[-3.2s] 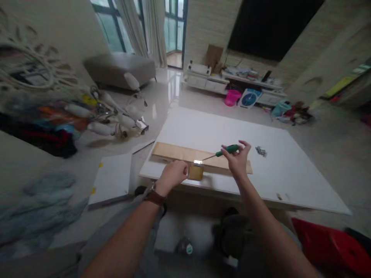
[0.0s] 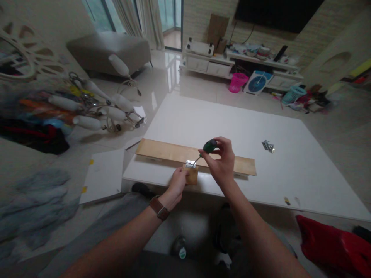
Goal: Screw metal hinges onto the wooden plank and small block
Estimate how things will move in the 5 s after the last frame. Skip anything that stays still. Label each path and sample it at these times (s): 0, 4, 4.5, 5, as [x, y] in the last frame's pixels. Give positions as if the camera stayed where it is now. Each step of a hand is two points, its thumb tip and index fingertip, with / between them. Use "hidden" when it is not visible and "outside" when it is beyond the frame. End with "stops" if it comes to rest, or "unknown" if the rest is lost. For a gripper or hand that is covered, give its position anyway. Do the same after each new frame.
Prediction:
left hand: [188, 173]/[188, 171] [192, 174]/[195, 166] unknown

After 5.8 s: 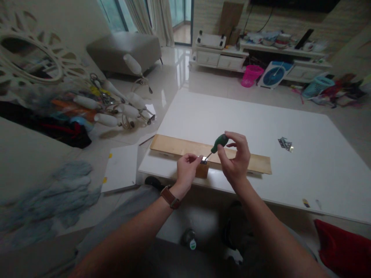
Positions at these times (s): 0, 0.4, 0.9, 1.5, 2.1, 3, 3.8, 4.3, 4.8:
left hand: [203, 156]/[197, 159] [203, 149]/[206, 143] [219, 148]/[220, 140] [222, 149]/[217, 141] [221, 150]/[219, 136] stops
right hand: [221, 146]/[224, 135] [220, 148]/[225, 135] [221, 149]/[223, 134] [212, 154]/[210, 147] [211, 152]/[210, 146] stops

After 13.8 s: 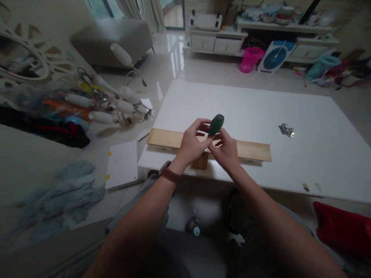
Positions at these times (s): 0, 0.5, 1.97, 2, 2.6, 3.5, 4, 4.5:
green-handled screwdriver: [215, 127] [223, 125] [263, 119] [263, 119] [262, 119] [258, 118] [262, 119] [265, 118]
left hand: [213, 137]/[212, 123] [203, 143]/[208, 134] [202, 149]/[203, 151] [202, 149]/[202, 151] [204, 147]/[201, 150] [211, 153]/[212, 155] [221, 168]/[220, 173] [222, 165]/[220, 171]
right hand: [208, 142]/[209, 133] [213, 135]/[218, 132] [244, 128]/[253, 123] [244, 128]/[252, 123] [242, 128]/[251, 124] [241, 128]/[249, 126] [244, 128]/[252, 126] [247, 128]/[256, 123]

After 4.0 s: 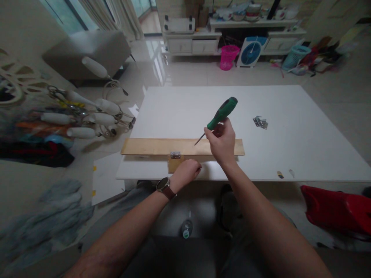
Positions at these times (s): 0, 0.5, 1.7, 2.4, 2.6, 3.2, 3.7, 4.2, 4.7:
green-handled screwdriver: [219, 117] [223, 116] [198, 128] [174, 132] [175, 134] [171, 135] stops
left hand: [198, 169]/[199, 173] [200, 165]/[200, 171] [166, 157]/[163, 165] [169, 156]/[167, 162] [172, 160]/[172, 163] [162, 140]/[164, 136] [167, 143]/[169, 131] [171, 140]/[167, 132] [170, 140]/[168, 132]
right hand: [205, 128]/[213, 125] [209, 128]/[216, 122] [184, 131]/[193, 129] [170, 140]/[174, 135] [170, 141]/[174, 136] [167, 143]/[171, 137] [166, 145]/[167, 139] [165, 148]/[168, 140] [169, 148]/[169, 142]

